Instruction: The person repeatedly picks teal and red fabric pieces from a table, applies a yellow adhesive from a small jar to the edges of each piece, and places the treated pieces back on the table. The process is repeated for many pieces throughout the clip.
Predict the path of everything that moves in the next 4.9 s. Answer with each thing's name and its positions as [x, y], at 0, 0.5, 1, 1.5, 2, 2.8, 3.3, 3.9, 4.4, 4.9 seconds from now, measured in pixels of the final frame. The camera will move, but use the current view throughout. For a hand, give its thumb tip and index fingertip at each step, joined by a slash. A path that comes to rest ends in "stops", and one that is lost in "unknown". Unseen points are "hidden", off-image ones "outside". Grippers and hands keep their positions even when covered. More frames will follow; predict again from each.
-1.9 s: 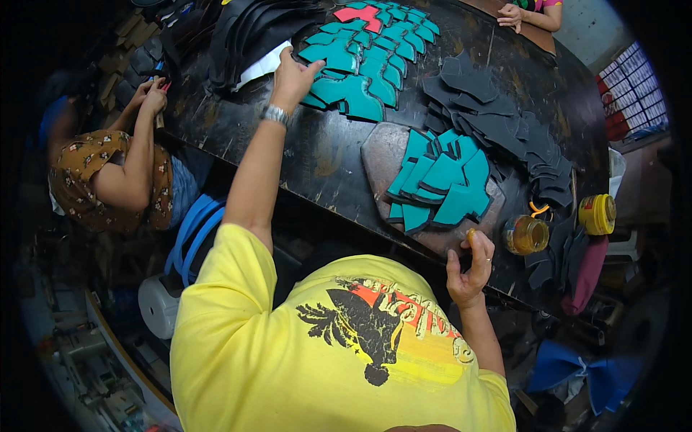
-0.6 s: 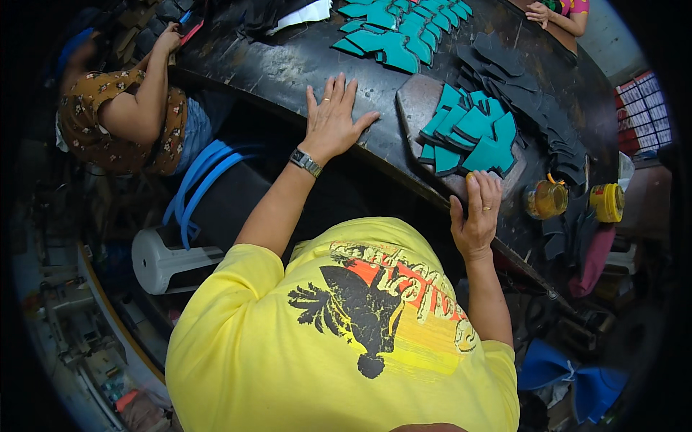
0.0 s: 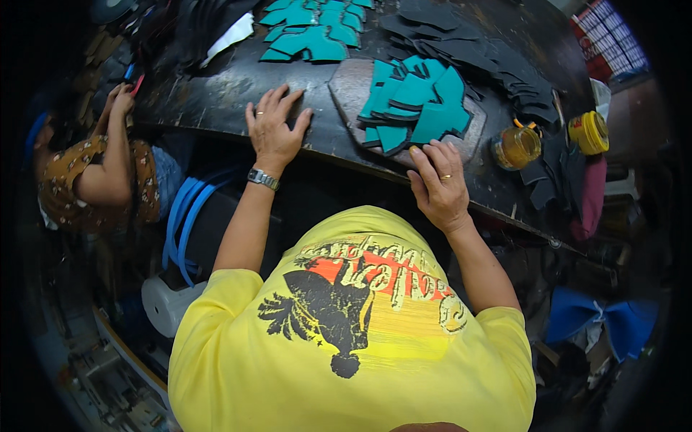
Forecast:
teal fabric piece with black edging: [443, 110] [443, 110] [443, 110] [443, 110] [443, 110] [443, 110] [445, 108] [464, 121] [464, 164] [455, 162]
left hand: [308, 112]/[299, 92] [306, 111]/[298, 92] [304, 112]/[297, 93] [420, 119]/[430, 104] [479, 167]/[479, 158] [486, 161]/[480, 154] [449, 124]/[440, 71] [468, 122]/[472, 116] [467, 171]/[483, 139] [460, 164]/[479, 135]
right hand: [414, 172]/[414, 149] [413, 172]/[411, 148] [409, 177]/[409, 151] [419, 183]/[429, 157] [505, 168]/[556, 138] [495, 158]/[543, 141] [529, 148]/[529, 140] [530, 170]/[539, 150] [515, 167]/[505, 130] [502, 173]/[490, 136]

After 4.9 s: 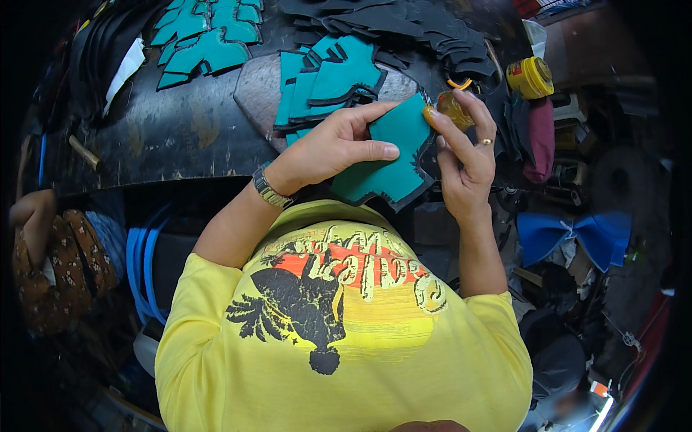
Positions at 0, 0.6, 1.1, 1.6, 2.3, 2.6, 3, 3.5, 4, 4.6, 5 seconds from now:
teal fabric piece with black edging: [394, 153] [382, 159] [362, 170] [333, 117] [358, 113] [362, 115] [364, 112] [345, 95] [179, 51] stops
left hand: [400, 154]/[413, 111] [386, 145]/[403, 112] [355, 170]/[366, 143] [340, 160]/[347, 161] [360, 136]/[378, 126] [354, 128]/[377, 119] [356, 120]/[378, 114] [343, 108]/[359, 100] [180, 59]/[184, 52] [179, 51]/[174, 55] [356, 90]/[333, 54]
right hand: [446, 145]/[428, 114] [417, 168]/[407, 157] [485, 142]/[475, 122] [493, 126]/[480, 111] [406, 150]/[395, 100] [404, 150]/[386, 116] [409, 166]/[387, 148] [403, 177]/[369, 178] [375, 131]/[370, 108] [369, 130]/[380, 93] [406, 142]/[409, 105]

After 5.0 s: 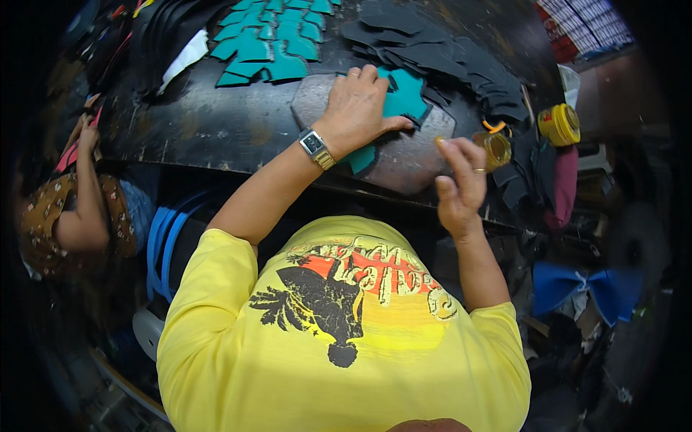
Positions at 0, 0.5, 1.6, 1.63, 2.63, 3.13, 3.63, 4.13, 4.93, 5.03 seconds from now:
teal fabric piece with black edging: [401, 95] [410, 99] [442, 199] [439, 199] [436, 181] [433, 179] [410, 188] [407, 156] [432, 150] [431, 149]
left hand: [401, 120]/[384, 83] [402, 125]/[395, 91] [426, 206]/[444, 171] [426, 211]/[445, 174] [426, 178]/[442, 141] [421, 166]/[440, 138] [403, 202]/[416, 175] [398, 185]/[409, 174] [420, 165]/[433, 156] [420, 162]/[434, 154]
right hand: [439, 174]/[446, 141] [487, 147]/[494, 144] [482, 173]/[505, 137] [478, 176]/[501, 140] [459, 196]/[454, 174] [448, 211]/[447, 195] [512, 169]/[508, 147] [514, 164]/[507, 151] [455, 191]/[465, 150] [452, 192]/[456, 153]

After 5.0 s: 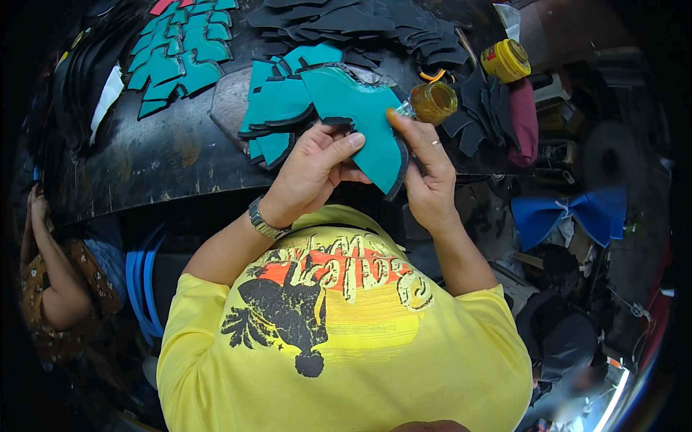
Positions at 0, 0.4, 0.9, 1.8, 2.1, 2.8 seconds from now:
teal fabric piece with black edging: [362, 118] [365, 117] [355, 106] [153, 89] stops
teal fabric piece with black edging: [317, 58] [317, 58] [317, 58] [317, 58] [317, 58] [333, 69]
left hand: [355, 134]/[369, 121] [354, 129]/[370, 123] [345, 118]/[360, 115] [156, 96]/[160, 99] [173, 93]/[168, 102] [337, 101]/[329, 45]
right hand: [400, 156]/[393, 114] [404, 161]/[391, 133] [399, 177]/[380, 167] [370, 175]/[348, 155] [400, 170]/[403, 124] [427, 99]/[435, 94]

